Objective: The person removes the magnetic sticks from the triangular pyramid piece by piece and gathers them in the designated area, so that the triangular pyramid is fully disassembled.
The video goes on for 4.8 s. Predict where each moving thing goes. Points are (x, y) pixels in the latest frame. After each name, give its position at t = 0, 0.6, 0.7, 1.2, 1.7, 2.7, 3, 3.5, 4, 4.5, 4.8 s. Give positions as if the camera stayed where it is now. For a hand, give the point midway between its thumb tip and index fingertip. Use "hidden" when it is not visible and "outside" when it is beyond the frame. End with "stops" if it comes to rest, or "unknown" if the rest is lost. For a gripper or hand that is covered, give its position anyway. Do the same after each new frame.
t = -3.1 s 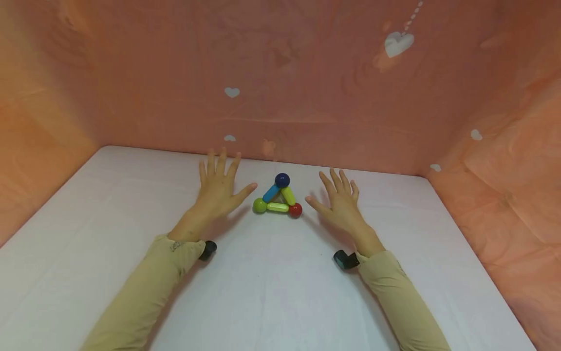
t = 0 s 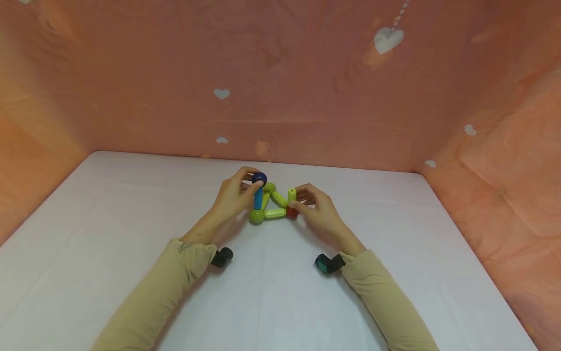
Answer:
dark blue magnetic ball: (259, 179) (242, 180) (239, 182) (234, 189) (230, 197) stops
blue magnetic stick: (259, 199) (249, 197) (248, 198) (246, 204) (244, 208) stops
lime green magnetic stick: (292, 197) (301, 194) (302, 195) (303, 198) (305, 204) (298, 205) (303, 207) stops
lime green magnetic stick: hidden (255, 183) (252, 185) (250, 189) (247, 194) stops
left hand: (257, 178) (241, 177) (237, 179) (232, 188) (227, 197) stops
right hand: (288, 198) (298, 194) (301, 197) (303, 199) (304, 207) (297, 205) (285, 195) (257, 187) (244, 192) (241, 195) (241, 196)

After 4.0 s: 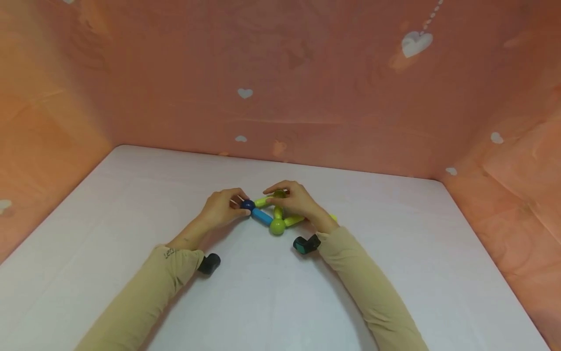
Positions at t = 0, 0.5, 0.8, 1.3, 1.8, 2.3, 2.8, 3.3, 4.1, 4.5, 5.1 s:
dark blue magnetic ball: (248, 206) (248, 205) (248, 206) (248, 206) (248, 206) (248, 207) (250, 207) (249, 207) (250, 211) (255, 201) (260, 178)
green magnetic ball: (277, 226) (277, 226) (277, 226) (277, 226) (277, 226) (277, 226) (277, 226) (291, 228) (301, 236) stops
green magnetic ball: (280, 194) (280, 194) (280, 194) (283, 193) (286, 195) (286, 195) (286, 195) (290, 199) (298, 204) stops
blue magnetic stick: (262, 216) (262, 216) (262, 216) (262, 216) (262, 216) (262, 215) (262, 217) (271, 226) (282, 230) stops
lime green magnetic stick: (333, 218) (333, 218) (333, 218) (333, 218) (333, 218) (333, 218) (333, 218) (340, 217) (351, 220) stops
lime green magnetic stick: (261, 202) (264, 200) (263, 201) (267, 197) (268, 197) (268, 197) (268, 197) (273, 204) (281, 207) stops
left hand: (244, 206) (244, 206) (245, 206) (245, 207) (245, 206) (245, 207) (245, 207) (245, 207) (246, 210) (251, 200) (257, 177)
right hand: (262, 197) (259, 201) (260, 201) (264, 195) (270, 196) (264, 215) (264, 220) (273, 227) (290, 221) (292, 202) (290, 201)

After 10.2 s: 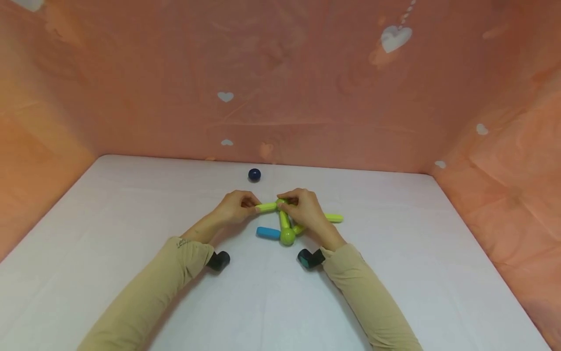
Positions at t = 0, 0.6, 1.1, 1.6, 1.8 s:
lime green magnetic stick: (266, 208) (237, 211) (224, 208) stops
left hand: (255, 208) (227, 212) (214, 207) stops

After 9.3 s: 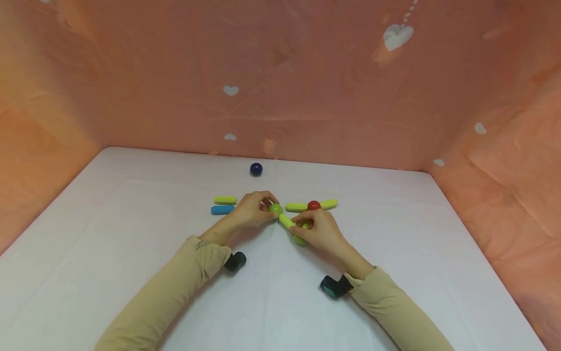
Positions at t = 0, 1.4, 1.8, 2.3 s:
green magnetic ball: (276, 210) (272, 180) stops
left hand: (274, 211) (270, 179) (268, 179) (264, 181)

